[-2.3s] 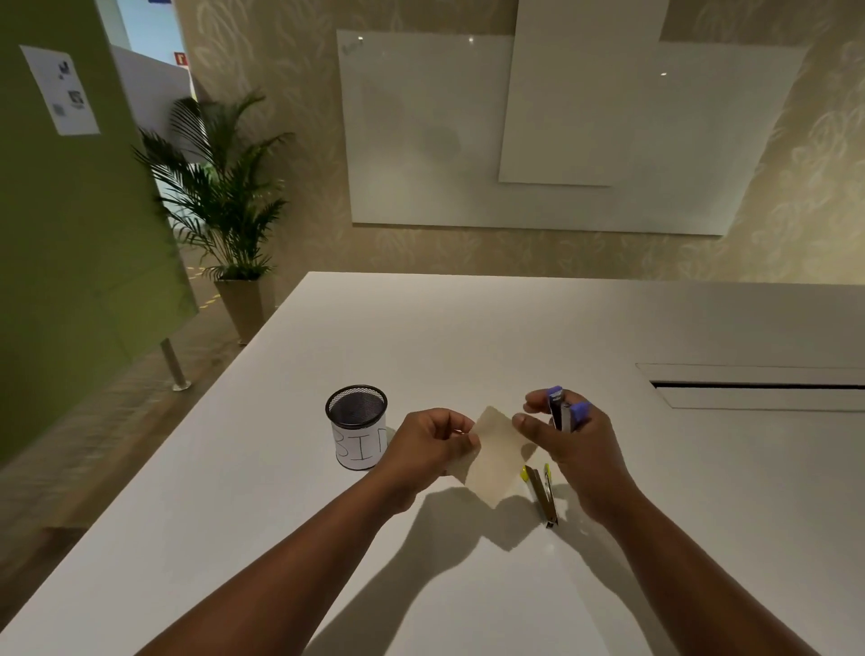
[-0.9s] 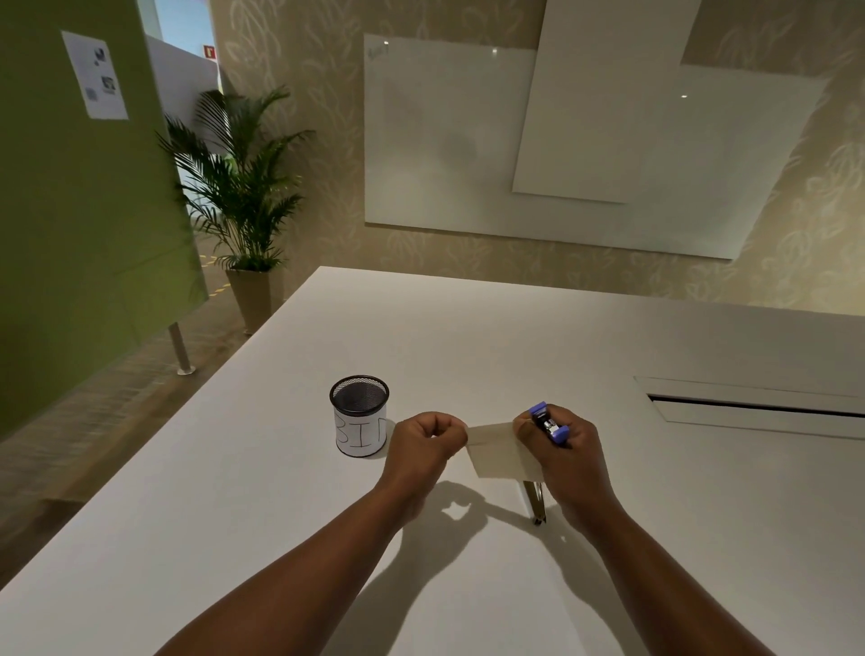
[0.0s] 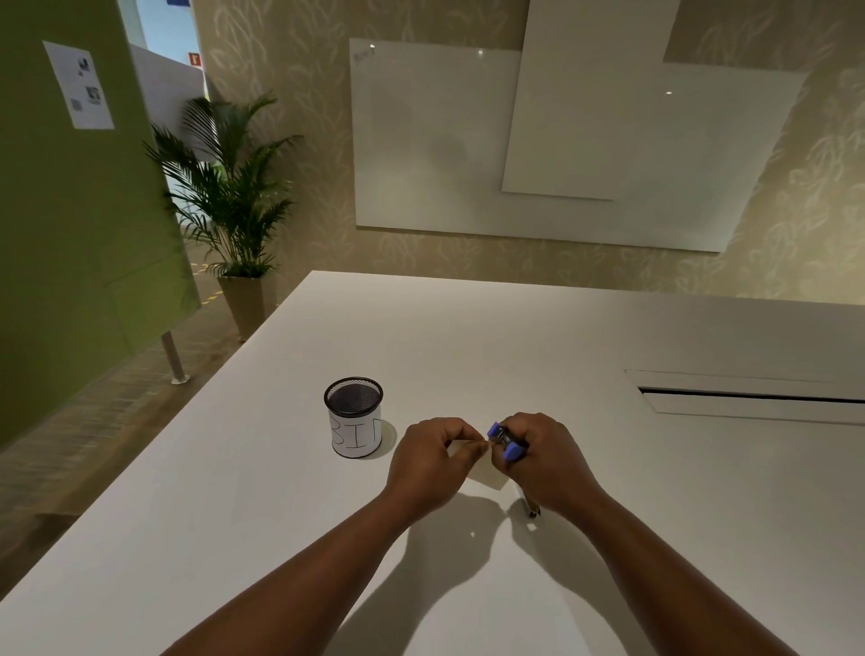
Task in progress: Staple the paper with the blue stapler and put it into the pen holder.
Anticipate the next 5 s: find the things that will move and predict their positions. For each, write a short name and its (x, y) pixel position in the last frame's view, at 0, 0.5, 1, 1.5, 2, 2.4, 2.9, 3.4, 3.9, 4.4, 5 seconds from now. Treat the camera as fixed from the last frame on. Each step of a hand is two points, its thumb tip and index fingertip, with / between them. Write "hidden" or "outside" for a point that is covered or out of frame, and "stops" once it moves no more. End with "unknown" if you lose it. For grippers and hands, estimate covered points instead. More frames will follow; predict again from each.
small beige paper: (488, 467) (483, 443) (487, 444) (481, 438) (483, 434) (481, 440) (479, 463) (476, 452) (476, 449) stops
blue stapler: (510, 444) (536, 424) (537, 422) (538, 430) (533, 434) (541, 433) (519, 429) (523, 430) (527, 431) (520, 429) (529, 425)
left hand: (483, 442)/(482, 446) (474, 421)/(473, 429) (463, 428)/(467, 431) (461, 429)/(466, 426) (456, 434)/(457, 424) (456, 421)/(467, 421) (470, 431)/(473, 400) (472, 438)/(469, 418) (469, 428)/(467, 429) stops
right hand: (501, 449)/(512, 458) (509, 422)/(509, 437) (511, 419)/(522, 438) (509, 426)/(509, 409) (504, 442)/(507, 423) (516, 449)/(510, 439) (489, 431)/(489, 432) (488, 433)/(489, 426) (492, 435)/(494, 431) stops

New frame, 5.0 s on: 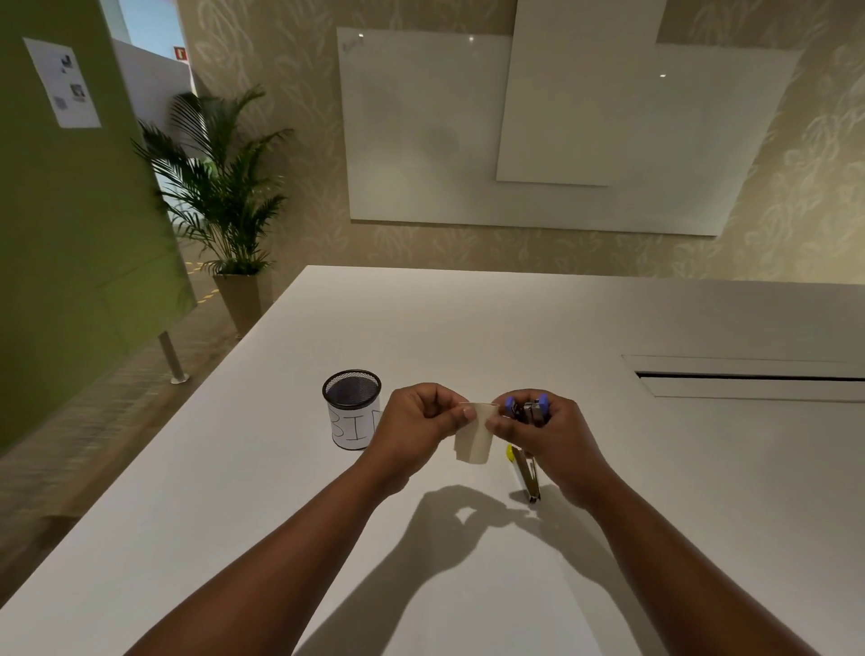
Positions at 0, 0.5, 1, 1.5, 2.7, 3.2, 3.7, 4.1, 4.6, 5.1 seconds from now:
small beige paper: (474, 433) (483, 440) (487, 451) (480, 447) (467, 426) (472, 423) (466, 397) (469, 408) (474, 410) (474, 421)
blue stapler: (526, 411) (530, 427) (524, 433) (520, 426) (524, 423) (530, 416) (494, 446) (483, 447) (479, 448) (481, 461)
left hand: (469, 412)/(466, 414) (474, 415)/(472, 418) (470, 426)/(465, 432) (464, 421)/(463, 425) (452, 392)/(455, 401) (453, 419)/(449, 404) (442, 404)/(445, 394) (453, 414)/(440, 394) (460, 420)/(451, 403) (461, 433)/(453, 423)
right hand: (490, 421)/(498, 418) (494, 411)/(499, 420) (489, 414)/(489, 430) (490, 422)/(518, 444) (498, 428)/(496, 443) (505, 410)/(506, 421) (485, 410)/(475, 414) (467, 422)/(467, 412) (469, 422)/(461, 416) (466, 422)/(465, 432)

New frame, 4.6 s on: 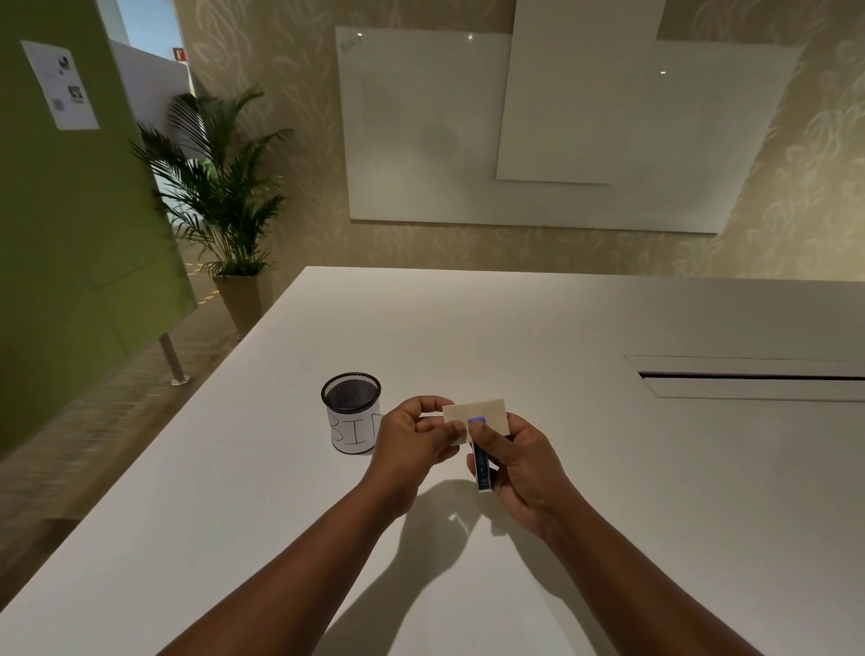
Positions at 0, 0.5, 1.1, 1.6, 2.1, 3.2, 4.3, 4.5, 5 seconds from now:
small beige paper: (476, 414) (476, 425) (442, 410) (445, 408) (452, 389) (471, 366) (464, 380) stops
blue stapler: (481, 454) (483, 467) (480, 471) (466, 476) stops
left hand: (462, 424)/(452, 407) (463, 438)/(454, 427) (427, 417)/(422, 405) (430, 417)/(425, 403) (434, 396)/(429, 382) (420, 372)/(447, 361) (455, 379)/(440, 371) (450, 369)/(441, 368) (455, 379)/(443, 372)
right hand: (470, 427)/(463, 421) (467, 426)/(466, 437) (466, 444)/(484, 440) (456, 454)/(479, 456) (479, 412)/(482, 413) (510, 359)/(493, 358) (485, 388)/(474, 368) stops

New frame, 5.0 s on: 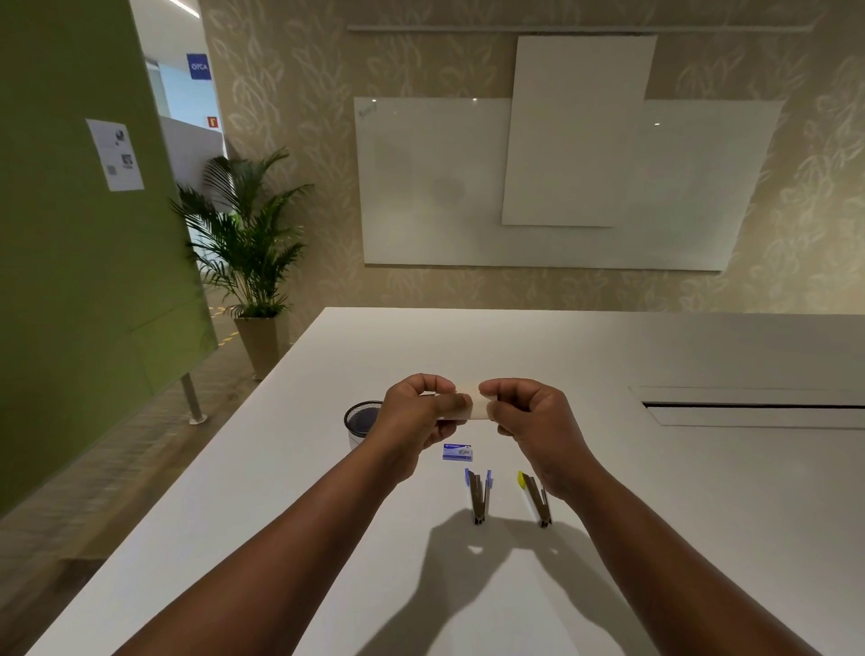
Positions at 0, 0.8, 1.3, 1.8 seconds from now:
small beige paper: (473, 403) (469, 411) (467, 410) (459, 434)
left hand: (464, 400)/(454, 394) (460, 413)/(454, 399) (455, 428)/(438, 405) (448, 454)/(431, 439)
right hand: (491, 406)/(479, 390) (492, 415)/(482, 398) (493, 413)/(494, 395) (488, 434)/(483, 428)

